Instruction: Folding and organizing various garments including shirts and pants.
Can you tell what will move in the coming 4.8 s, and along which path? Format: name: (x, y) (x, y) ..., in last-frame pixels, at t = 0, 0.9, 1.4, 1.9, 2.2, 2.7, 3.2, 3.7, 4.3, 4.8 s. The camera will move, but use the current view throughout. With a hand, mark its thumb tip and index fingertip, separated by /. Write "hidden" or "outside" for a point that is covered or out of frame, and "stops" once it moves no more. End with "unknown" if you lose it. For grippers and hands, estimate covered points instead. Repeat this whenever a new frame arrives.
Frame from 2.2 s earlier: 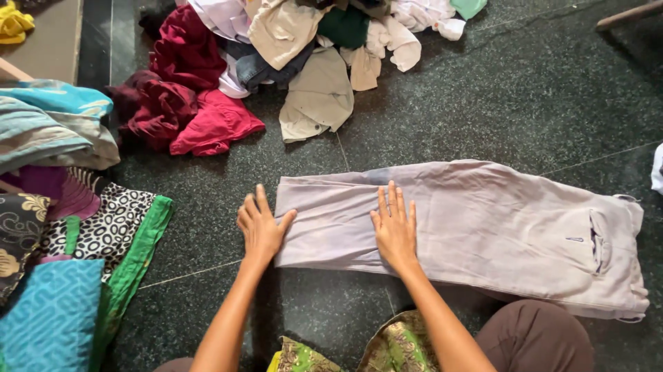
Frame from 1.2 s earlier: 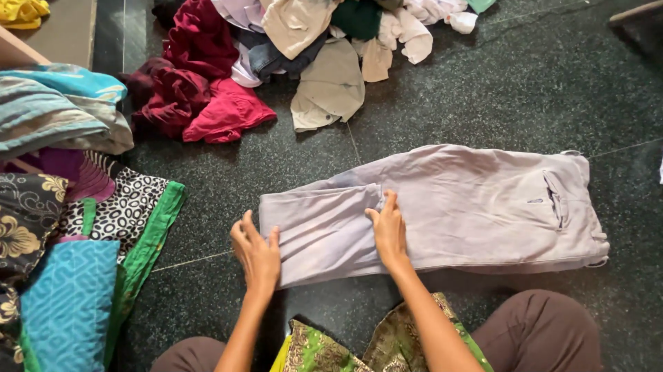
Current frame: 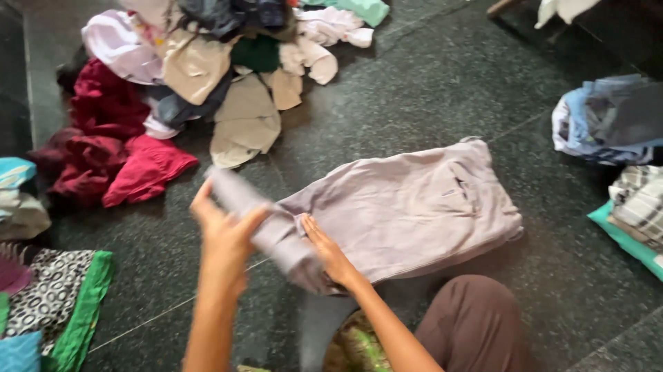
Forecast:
pale lavender pants: (383, 215) (412, 203) (388, 220) (359, 220) (355, 226) (353, 224) (362, 175) (483, 83) (485, 104) (485, 104)
left hand: (267, 212)/(217, 184) (346, 214)/(313, 200) (334, 220)/(303, 202) (360, 218)/(341, 189) (388, 248)/(385, 219) (305, 242)/(273, 232) (258, 222)/(269, 216) (283, 227)/(279, 216) (293, 220)/(287, 206) (273, 174)/(268, 165)
right hand: (304, 245)/(308, 218) (398, 263)/(399, 254) (437, 200)/(463, 187) (422, 201)/(439, 192) (392, 216)/(405, 186) (418, 202)/(452, 191) (419, 175)/(410, 178) (476, 122)/(467, 122) (439, 157)/(435, 156) (414, 173)/(417, 169)

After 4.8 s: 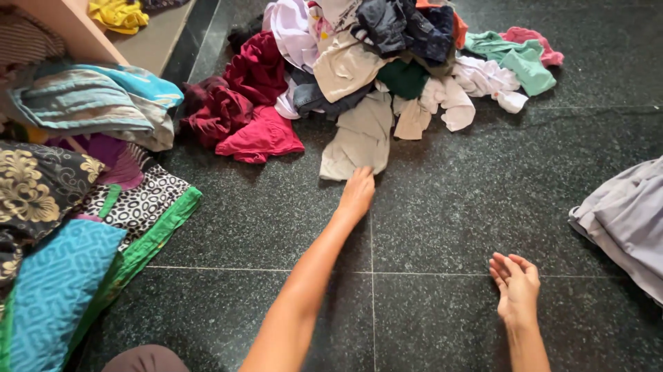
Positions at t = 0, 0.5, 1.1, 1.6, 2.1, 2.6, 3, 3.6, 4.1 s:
small beige button-up shirt: (358, 139) (350, 208) (345, 289) (336, 276) (370, 261) (361, 218) (331, 245) (323, 248) (291, 267)
left hand: (368, 191)/(368, 181) (355, 302)/(351, 286) (317, 309)/(320, 290) (313, 268)/(298, 252) (315, 205)/(318, 205) (271, 199)/(268, 190) (346, 301)/(332, 267) (286, 218)/(285, 208) (322, 298)/(318, 282)
right hand: (510, 261)/(515, 258) (467, 270)/(471, 265) (380, 267)/(382, 245) (388, 276)/(388, 266) (442, 237)/(449, 217) (425, 279)/(425, 258) (402, 231)/(381, 217) (394, 290)/(400, 292) (382, 304)/(386, 281)

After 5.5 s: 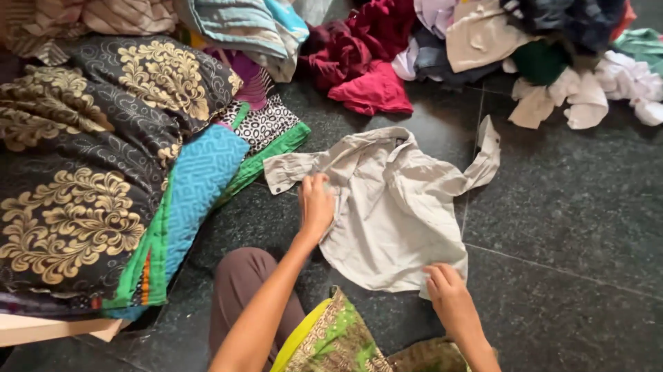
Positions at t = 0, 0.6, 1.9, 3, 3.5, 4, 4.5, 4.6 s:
small beige button-up shirt: (392, 209) (401, 216) (399, 222) (410, 234) (429, 226) (430, 225) (424, 218) (424, 216)
left hand: (335, 194)/(332, 180) (346, 277)/(347, 265) (399, 150)/(392, 141) (463, 166)/(446, 152) (474, 183)/(462, 158) (467, 207)/(423, 192) (432, 180)/(422, 180) (435, 179)/(417, 172)
right hand: (428, 282)/(427, 270) (428, 290)/(428, 276) (522, 182)/(530, 177) (575, 215)/(598, 201) (601, 233)/(620, 240) (598, 233)/(608, 237) (610, 230)/(622, 235) (596, 234)/(616, 231)

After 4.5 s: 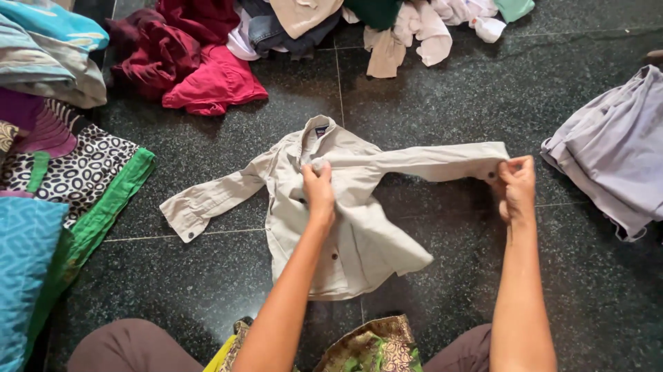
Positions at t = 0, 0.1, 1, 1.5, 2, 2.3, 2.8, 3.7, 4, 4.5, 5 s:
small beige button-up shirt: (337, 209) (334, 208) (334, 207) (342, 211) (339, 202) (335, 204) (335, 202) (321, 202) (321, 211) (327, 206) (329, 212)
left hand: (330, 167)/(321, 169) (330, 167)/(311, 165) (355, 212)/(345, 184) (345, 138)/(353, 127) (353, 118)/(359, 111) (374, 141)/(375, 132) (341, 144)/(312, 128) (336, 178)/(296, 163) (324, 212)/(317, 189) (291, 153)/(299, 150) (294, 140)/(298, 133)
right hand: (503, 161)/(514, 162) (493, 169)/(508, 161) (487, 180)/(498, 148) (462, 241)/(448, 217) (398, 260)/(407, 261) (402, 263)/(403, 256) (411, 256)/(415, 249) (400, 260)/(401, 245) (397, 271)/(397, 259) (339, 291)/(344, 277) (325, 292)/(334, 285)

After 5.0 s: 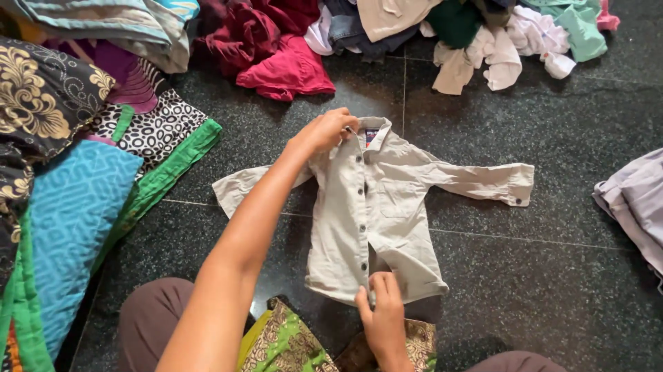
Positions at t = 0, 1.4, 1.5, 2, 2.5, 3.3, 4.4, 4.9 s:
left hand: (348, 138)/(354, 132) (389, 135)/(392, 134) (386, 127)/(389, 126) (381, 128)/(387, 113) (289, 200)/(287, 183) (356, 119)/(346, 115) (348, 103)/(349, 106) (357, 116)/(358, 105)
right hand: (360, 287)/(368, 282) (401, 303)/(391, 273) (393, 291)/(386, 271) (399, 287)/(394, 272) (385, 282)/(379, 269) (392, 113)/(392, 119) (399, 130)/(407, 135) (407, 135)/(413, 129)

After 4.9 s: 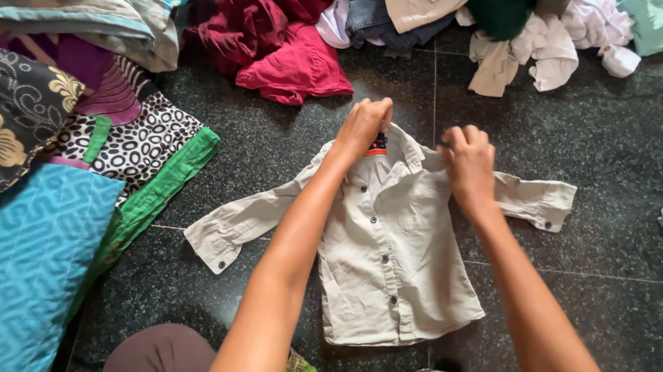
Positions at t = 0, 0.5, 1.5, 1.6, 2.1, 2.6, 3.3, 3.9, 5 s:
small beige button-up shirt: (392, 238) (392, 243) (377, 236) (377, 236) (378, 233) (374, 231) (381, 232) (381, 232) (368, 229)
left hand: (381, 124)/(384, 112) (384, 125)/(384, 124) (432, 216)/(440, 187) (448, 243)/(445, 202) (447, 244)/(447, 207) (446, 245)/(446, 210) (449, 247)/(438, 201) (473, 197)/(460, 160) (437, 177)/(440, 149)
right hand: (441, 151)/(449, 144) (403, 153)/(420, 165) (581, 184)/(588, 168) (578, 175)/(586, 181) (590, 176)/(596, 177) (582, 168)/(576, 171) (461, 179)/(476, 158) (518, 180)/(547, 160) (443, 325)/(446, 307)

